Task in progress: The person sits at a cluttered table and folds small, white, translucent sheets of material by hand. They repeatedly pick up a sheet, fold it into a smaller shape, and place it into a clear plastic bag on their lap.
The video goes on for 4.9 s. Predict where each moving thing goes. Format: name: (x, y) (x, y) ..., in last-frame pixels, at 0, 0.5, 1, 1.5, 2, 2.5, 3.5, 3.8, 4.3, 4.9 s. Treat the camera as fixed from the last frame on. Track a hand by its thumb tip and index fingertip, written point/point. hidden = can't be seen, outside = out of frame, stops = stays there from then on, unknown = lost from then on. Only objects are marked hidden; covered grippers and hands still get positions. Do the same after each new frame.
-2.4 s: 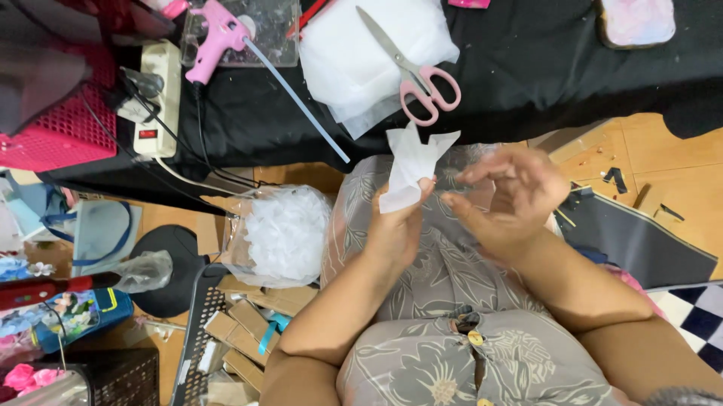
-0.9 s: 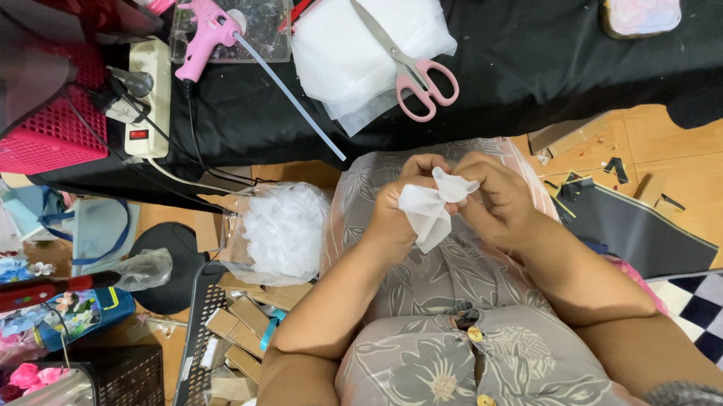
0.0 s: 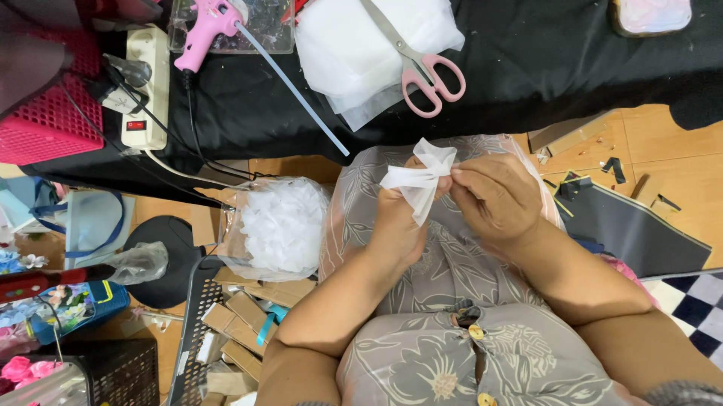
white translucent sheet: (420, 178) (436, 190) (439, 200) (409, 164) (421, 162) (423, 194) (358, 150) (365, 150) (373, 154) (372, 152)
left hand: (457, 176)/(445, 174) (462, 193)/(452, 177) (455, 202)/(447, 189) (439, 186)/(434, 165) (445, 185)/(433, 164) (441, 204)/(435, 179) (389, 159)/(382, 152) (394, 159)/(391, 156) (401, 161)/(399, 160) (401, 161)/(394, 156)
right hand: (450, 171)/(452, 175) (453, 176)/(459, 182) (445, 199)/(447, 198) (434, 181)/(440, 173) (434, 171)/(443, 176) (454, 209)/(455, 209) outside outside outside outside

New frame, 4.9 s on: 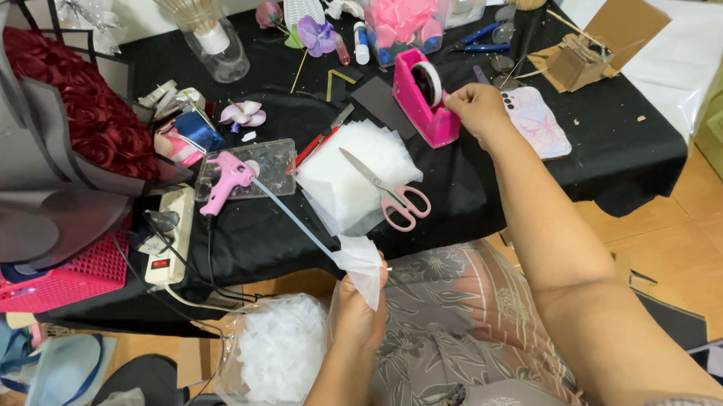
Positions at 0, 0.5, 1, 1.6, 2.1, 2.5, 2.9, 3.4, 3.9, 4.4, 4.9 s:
white translucent sheet: (360, 266) (357, 267) (356, 268) (360, 263) (368, 259) (351, 266) (365, 259) (397, 275) (406, 265) (429, 311) (442, 332)
left hand: (385, 271)/(379, 268) (382, 272)/(375, 269) (380, 272)/(376, 270) (384, 266)/(382, 266) (392, 264)/(386, 261) (377, 265)/(372, 263) (391, 269)/(389, 263) (412, 295)/(408, 278) (416, 287)/(411, 277) (426, 315)/(424, 291) (441, 321)/(417, 296)
right hand: (444, 97)/(449, 107) (456, 101)/(456, 106) (448, 100)/(456, 120) (444, 109)/(448, 117) (440, 105)/(442, 110) (434, 110)/(429, 122) (439, 266)/(442, 264) (423, 299)/(439, 294) (422, 280)/(437, 279) (435, 312)/(448, 299) (434, 326)/(409, 307)

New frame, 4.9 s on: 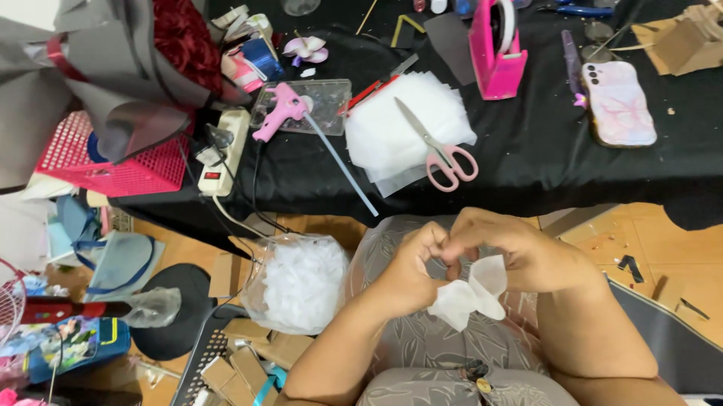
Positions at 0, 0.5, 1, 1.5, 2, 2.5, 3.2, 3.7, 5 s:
white translucent sheet: (471, 295) (476, 287) (454, 253) (458, 251) (464, 255) (473, 276) (462, 250) (452, 239) (465, 258)
left hand: (471, 287)/(453, 259) (464, 288)/(446, 248) (458, 276)/(447, 256) (460, 262)/(452, 255) (466, 271)/(447, 260) (468, 280)/(446, 242) (463, 256)/(453, 250) (455, 250)/(450, 251) (462, 274)/(452, 274)
right hand: (467, 285)/(446, 263) (477, 296)/(473, 290) (458, 277)/(470, 270) (471, 255)/(475, 254) (471, 265)/(474, 261) (476, 274)/(475, 272) (463, 249)/(470, 248) (460, 248)/(472, 247) (472, 268)/(467, 258)

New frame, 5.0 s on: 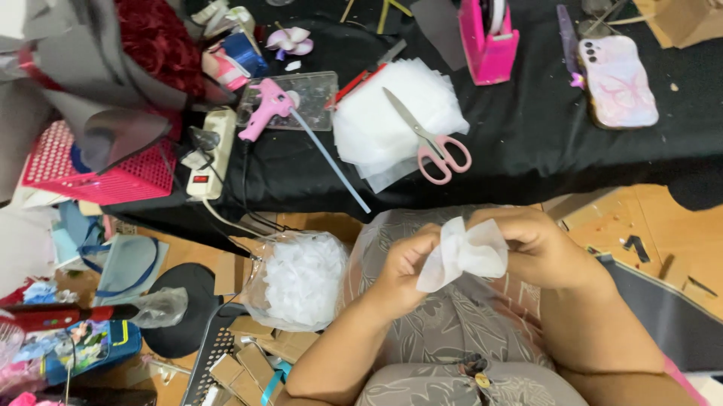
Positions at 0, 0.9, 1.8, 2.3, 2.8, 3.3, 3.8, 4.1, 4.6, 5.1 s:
white translucent sheet: (462, 251) (456, 225) (438, 241) (437, 248) (443, 245) (472, 244) (473, 254) (476, 258) (456, 250) (412, 249)
left hand: (459, 269)/(449, 269) (456, 254)/(447, 247) (437, 259)/(441, 241) (444, 254)/(446, 238) (449, 259)/(456, 242) (497, 294)/(498, 267) (494, 320)/(489, 273) (488, 318)/(485, 257) (464, 316)/(460, 257) (396, 264)/(406, 256)
right hand: (470, 262)/(465, 251) (454, 245)/(468, 240) (462, 251)/(464, 245) (455, 249)/(458, 246) (459, 248)/(468, 241) (458, 262)/(474, 211) (464, 252)/(479, 194) (454, 259)/(478, 195) (448, 250)/(460, 188) (408, 289)/(408, 212)

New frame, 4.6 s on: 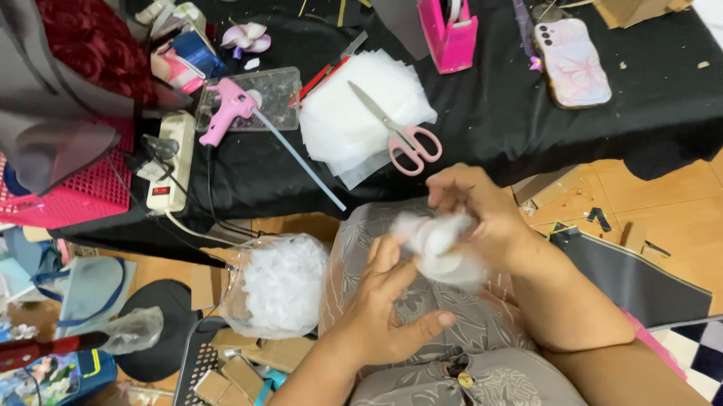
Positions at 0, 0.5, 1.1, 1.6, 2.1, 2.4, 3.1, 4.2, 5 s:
white translucent sheet: (438, 246) (395, 250) (257, 286) hidden hidden hidden hidden hidden hidden
white translucent sheet: hidden hidden hidden hidden hidden (363, 104) (381, 84) (416, 213) (415, 209)
left hand: (453, 314)/(443, 254) (380, 267)/(390, 258) (233, 304)/(202, 275) (228, 309)/(200, 286) (265, 278)/(253, 252) (275, 271)/(267, 244) (325, 234)/(328, 205) (384, 199)/(413, 174) (414, 245)/(411, 226)
right hand: (430, 246)/(437, 183) (395, 290)/(387, 212) (272, 285)/(270, 284) (284, 284)/(280, 284) (374, 145)/(359, 119) (368, 132)/(362, 111) (367, 115)/(368, 106) (445, 272)/(416, 260) (435, 209)/(455, 178)

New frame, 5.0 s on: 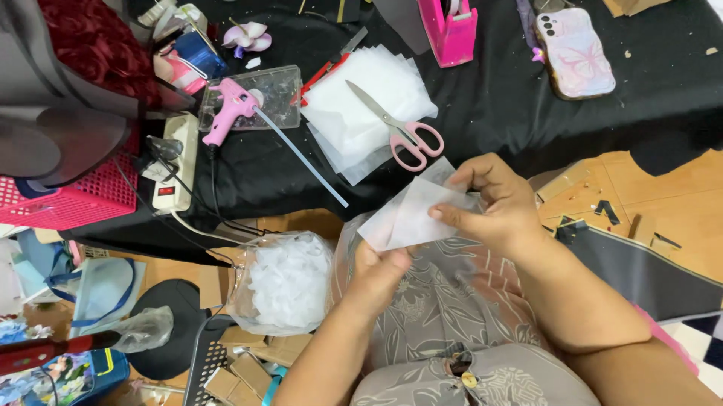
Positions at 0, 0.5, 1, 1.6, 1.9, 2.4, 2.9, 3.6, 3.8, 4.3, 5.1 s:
white translucent sheet: (416, 212) (417, 213) (424, 193) (433, 203) (429, 195) (425, 203) (423, 209) (426, 213) (434, 221) (430, 211) (441, 236)
left hand: (416, 248)/(412, 229) (403, 216)/(404, 204) (396, 208)/(398, 197) (406, 218)/(406, 207) (426, 220)/(418, 209) (413, 217)/(410, 214) (418, 220)/(411, 215) (434, 228)/(414, 212) (432, 228)/(420, 220) (433, 227)/(421, 215) (432, 244)/(420, 254)
right hand: (436, 211)/(456, 180) (443, 226)/(456, 165) (423, 269)/(417, 204) (435, 212)/(439, 196) (438, 209)/(441, 195) (427, 220)/(436, 203) (430, 216)/(442, 210) (436, 226)/(445, 222) (442, 226)/(449, 228) (430, 222)/(443, 224) (437, 239)/(453, 237)

